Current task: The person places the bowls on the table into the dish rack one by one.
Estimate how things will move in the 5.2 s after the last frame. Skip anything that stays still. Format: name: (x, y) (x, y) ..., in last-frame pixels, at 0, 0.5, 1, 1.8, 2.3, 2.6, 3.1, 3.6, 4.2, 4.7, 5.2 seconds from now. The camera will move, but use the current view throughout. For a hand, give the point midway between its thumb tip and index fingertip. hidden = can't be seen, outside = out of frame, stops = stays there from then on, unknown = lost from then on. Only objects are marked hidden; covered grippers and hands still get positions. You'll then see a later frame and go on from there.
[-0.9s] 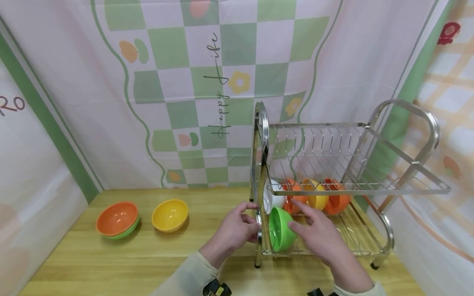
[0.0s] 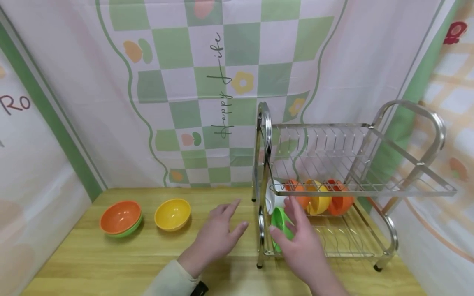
yellow plastic bowl: (173, 215) (173, 215) (173, 215) (173, 215) (173, 215) (173, 215) (174, 214) (174, 214) (182, 217) (189, 216) (197, 218)
left hand: (255, 209) (234, 208) (225, 207) (176, 203) (170, 209) (167, 210) (166, 214) (167, 215) (176, 216) (184, 214) (192, 214)
right hand: (288, 207) (271, 210) (270, 213) stops

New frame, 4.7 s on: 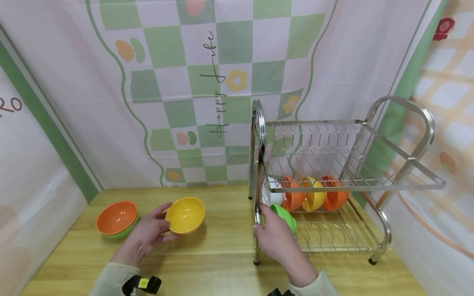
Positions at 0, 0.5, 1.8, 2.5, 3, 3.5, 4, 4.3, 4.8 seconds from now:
yellow plastic bowl: (185, 215) (193, 217) (212, 229) (222, 235) (224, 236) (228, 237) (240, 235) (262, 228) (299, 224)
left hand: (180, 214) (188, 214) (208, 221) (217, 225) (218, 225) (223, 224) (230, 220) (228, 213) (245, 217)
right hand: (265, 212) (266, 213) (267, 216) (255, 215) (252, 217) (257, 218) (269, 216) (293, 212) (329, 211)

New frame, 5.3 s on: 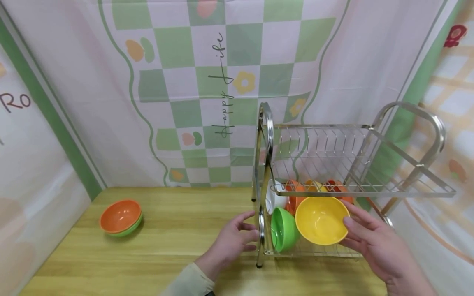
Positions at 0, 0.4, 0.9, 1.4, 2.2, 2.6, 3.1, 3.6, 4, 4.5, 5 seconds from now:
yellow plastic bowl: (322, 220) (329, 219) (317, 224) (312, 228) (307, 228) (306, 228) (305, 229) (308, 231) stops
right hand: (353, 210) (354, 206) (332, 214) (323, 216) (316, 218) (316, 218) (316, 219) (324, 209) (328, 203) (322, 200) (304, 199)

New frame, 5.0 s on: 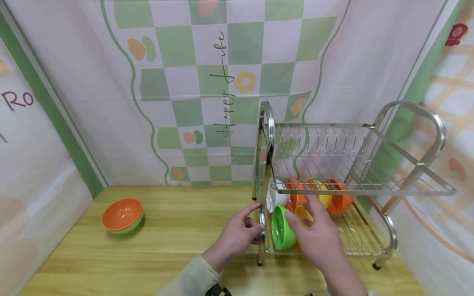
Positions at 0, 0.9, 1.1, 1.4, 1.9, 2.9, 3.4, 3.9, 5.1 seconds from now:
left hand: (272, 214) (257, 211) (248, 211) (239, 214) (234, 215) (199, 201) (139, 194) (119, 200) (117, 216)
right hand: (305, 197) (274, 202) (270, 203) (266, 206) (271, 208) (273, 211) stops

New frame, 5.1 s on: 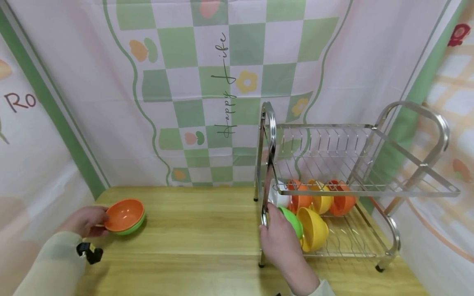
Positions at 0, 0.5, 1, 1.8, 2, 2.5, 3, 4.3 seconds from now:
orange plastic bowl: (124, 215) (123, 214) (123, 213) (126, 202) (130, 201) (141, 200) (161, 203) (223, 234)

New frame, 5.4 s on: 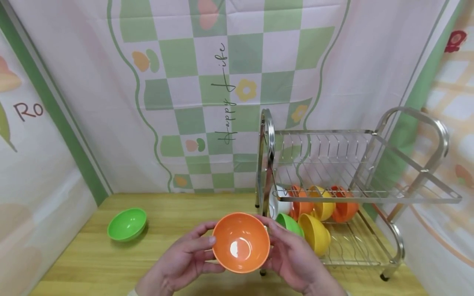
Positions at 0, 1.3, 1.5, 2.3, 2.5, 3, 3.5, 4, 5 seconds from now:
orange plastic bowl: (241, 243) (267, 241) (285, 239) (351, 230) (357, 226) (361, 227) (350, 233) (341, 236) (337, 236)
left hand: (230, 232) (247, 232) (253, 230) (271, 223) stops
right hand: (271, 218) (295, 222) (313, 222) (382, 220) (388, 219) (390, 216) (364, 221) (353, 224) (347, 225)

